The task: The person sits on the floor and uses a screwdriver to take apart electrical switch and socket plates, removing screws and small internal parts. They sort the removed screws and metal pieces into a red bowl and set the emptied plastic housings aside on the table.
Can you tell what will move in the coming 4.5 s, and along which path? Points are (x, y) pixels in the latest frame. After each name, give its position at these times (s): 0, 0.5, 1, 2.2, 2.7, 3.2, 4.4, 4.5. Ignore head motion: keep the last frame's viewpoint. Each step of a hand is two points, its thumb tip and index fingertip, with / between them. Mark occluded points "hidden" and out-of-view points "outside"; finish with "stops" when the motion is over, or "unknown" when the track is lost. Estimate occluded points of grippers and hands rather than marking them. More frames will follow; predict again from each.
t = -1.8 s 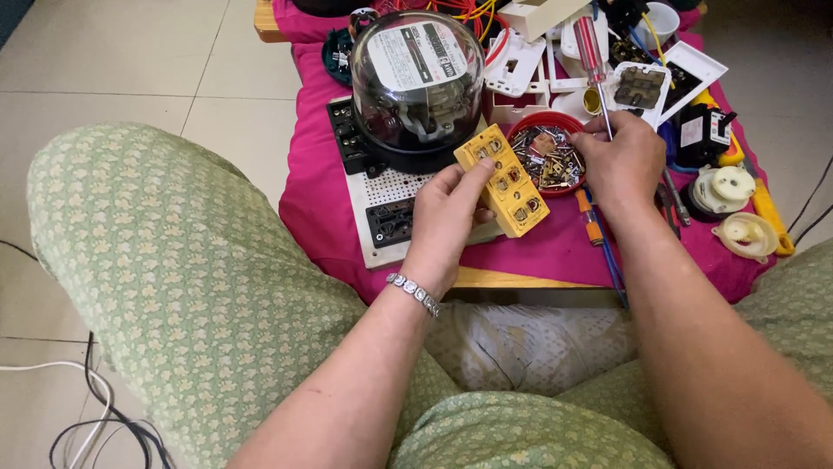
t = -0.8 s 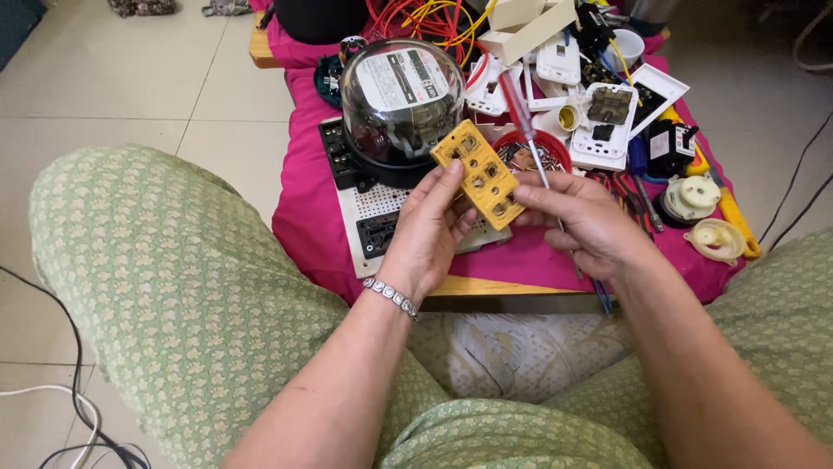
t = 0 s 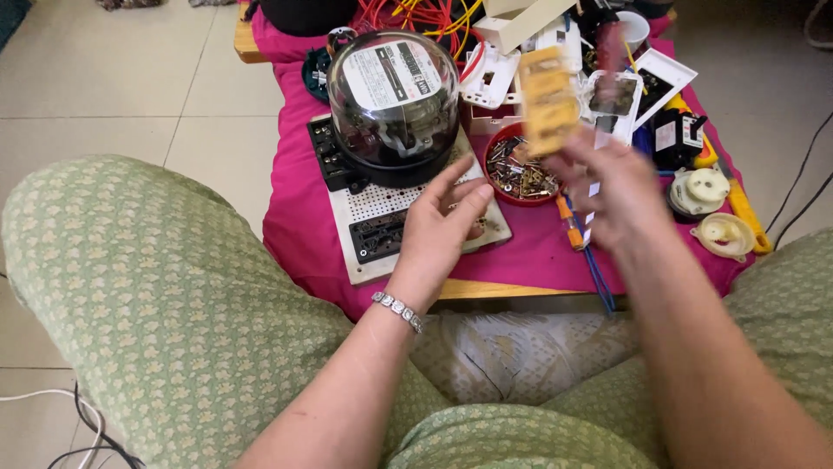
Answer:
yellow socket block: (548, 102) (619, 50) (599, 86) stops
red-handled screwdriver: (604, 111) (677, 54) (652, 88) (674, 99) (655, 71) (685, 57) (572, 151) (569, 149)
white switch plate with dark modules: (612, 104) (612, 104) (612, 104) (631, 109) (630, 80) (636, 76) (476, 190) (471, 188)
white rectangular cover frame: (605, 134) (605, 134) (605, 134) (605, 134) (610, 101) (613, 108) stops
left hand: (489, 190)/(467, 158) (480, 195)/(483, 168) (492, 192)/(495, 165) (528, 231)/(534, 191) (528, 226)/(528, 207) (528, 229)/(526, 214) (453, 177)/(446, 197) (458, 183)/(445, 193)
right hand: (571, 136)/(573, 129) (637, 80)/(645, 75) (641, 129)/(647, 124) (667, 139)/(668, 138) (653, 103)/(656, 109) (679, 104)/(675, 96) (569, 181)/(581, 180) (574, 183)/(581, 179)

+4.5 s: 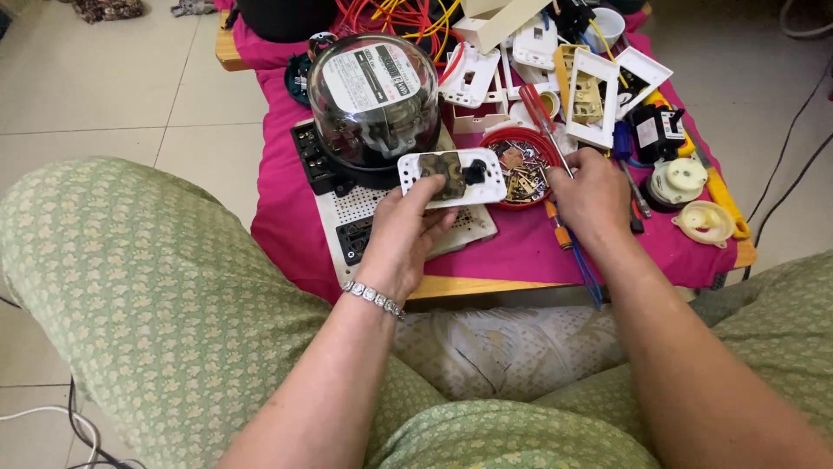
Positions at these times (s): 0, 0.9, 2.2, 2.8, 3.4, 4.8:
red-handled screwdriver: (553, 141) (545, 152) (603, 234) (571, 191) (577, 171) (572, 212)
white switch plate with dark modules: (452, 177) (467, 157) (474, 131) (472, 123) (490, 110) (480, 121)
red bowl of screws: (519, 167) (531, 206) (529, 202) (517, 182) (521, 175) (529, 184)
left hand: (440, 174)/(430, 186) (463, 168)/(454, 168) (485, 163)/(462, 135) (476, 153)/(451, 123) (493, 141)/(472, 110) (478, 153)/(462, 122)
right hand: (559, 173)/(566, 169) (553, 178)/(561, 172) (565, 196)/(580, 188) (558, 177)/(556, 165) (559, 166)/(555, 152) (578, 215)/(557, 186)

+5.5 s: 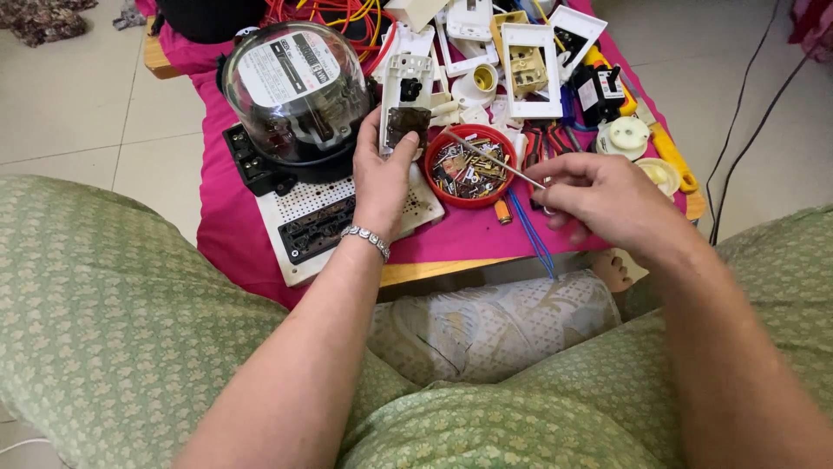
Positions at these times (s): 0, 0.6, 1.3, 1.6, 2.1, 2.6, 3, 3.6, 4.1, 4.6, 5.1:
red-handled screwdriver: (538, 185) (547, 182) (557, 182) (557, 173) (547, 176) (564, 162) (513, 117) (510, 106) (487, 112) (500, 108) (504, 108)
right hand: (548, 203)/(535, 178) (554, 196)/(542, 181) (569, 197)/(558, 188) (566, 187)/(558, 177) (551, 189)/(545, 176) (578, 174)/(561, 163) (511, 123)/(515, 98) (486, 120)/(495, 106) (457, 131)/(466, 116) (470, 124)/(482, 109) (476, 123)/(487, 109)

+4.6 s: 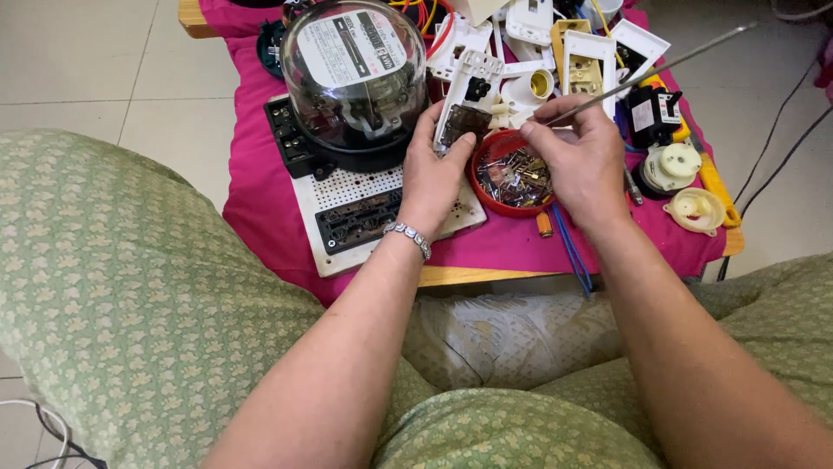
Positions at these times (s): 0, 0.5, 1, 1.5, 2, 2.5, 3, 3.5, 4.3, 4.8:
red-handled screwdriver: (565, 116) (567, 116) (568, 118) (560, 123) (552, 124) (554, 123) (556, 121) (557, 127) (555, 124) (525, 175)
right hand: (530, 129)/(543, 115) (535, 128)/(549, 115) (534, 125)/(549, 113) (528, 131)/(541, 119) (518, 134)/(532, 121) (521, 136)/(535, 123) (523, 135)/(535, 122) (525, 142)/(534, 123) (528, 139)/(536, 121) (501, 165)/(493, 171)

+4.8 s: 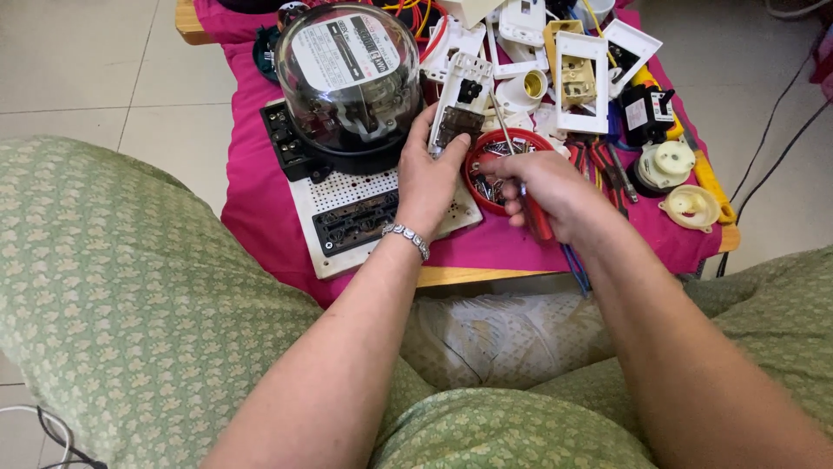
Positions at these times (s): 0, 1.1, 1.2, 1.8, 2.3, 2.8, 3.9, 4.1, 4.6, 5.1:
red-handled screwdriver: (518, 176) (510, 177) (511, 176) (524, 175) (518, 176) (542, 172) (533, 175) (525, 177) (532, 176) (523, 179)
right hand: (494, 166)/(487, 173) (493, 170)/(482, 158) (495, 171)/(482, 159) (506, 170)/(495, 166) (501, 171)/(489, 163) (518, 174)/(506, 166) (513, 172)/(499, 156) (508, 180)/(495, 168) (509, 176)/(499, 169) (500, 182)/(490, 176)

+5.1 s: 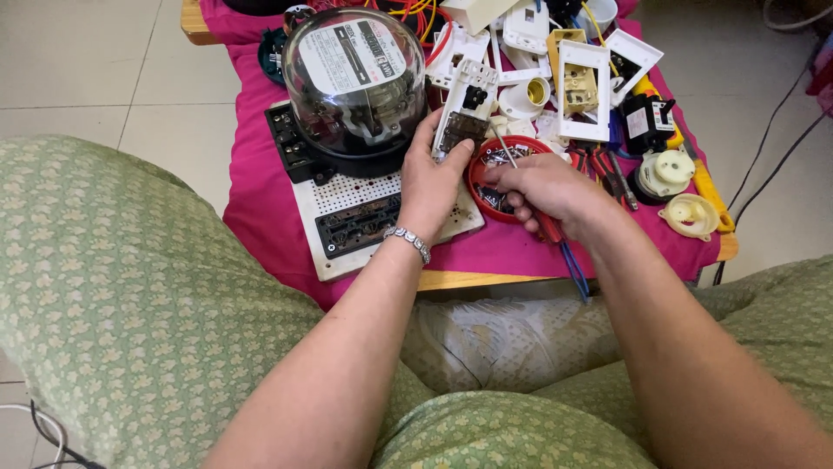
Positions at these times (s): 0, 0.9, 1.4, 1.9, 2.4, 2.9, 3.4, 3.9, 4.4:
red-handled screwdriver: (525, 185) (570, 215) (578, 226) (568, 226) (562, 228) (554, 221) (554, 219) (577, 224) (581, 217)
left hand: (470, 142)/(448, 109) (467, 153)/(442, 111) (467, 152)/(447, 115) (477, 160)/(457, 122) (479, 155)/(462, 116) (480, 156)/(466, 117) (478, 155)/(464, 117) (475, 154)/(460, 114) (472, 157)/(462, 113)
right hand: (502, 187)/(492, 181) (562, 238)/(559, 184) (585, 244)/(571, 209) (581, 236)/(562, 209) (584, 227)/(552, 210) (574, 223)/(548, 203) (569, 234)/(555, 222) (569, 242)/(567, 203) (579, 234)/(574, 206)

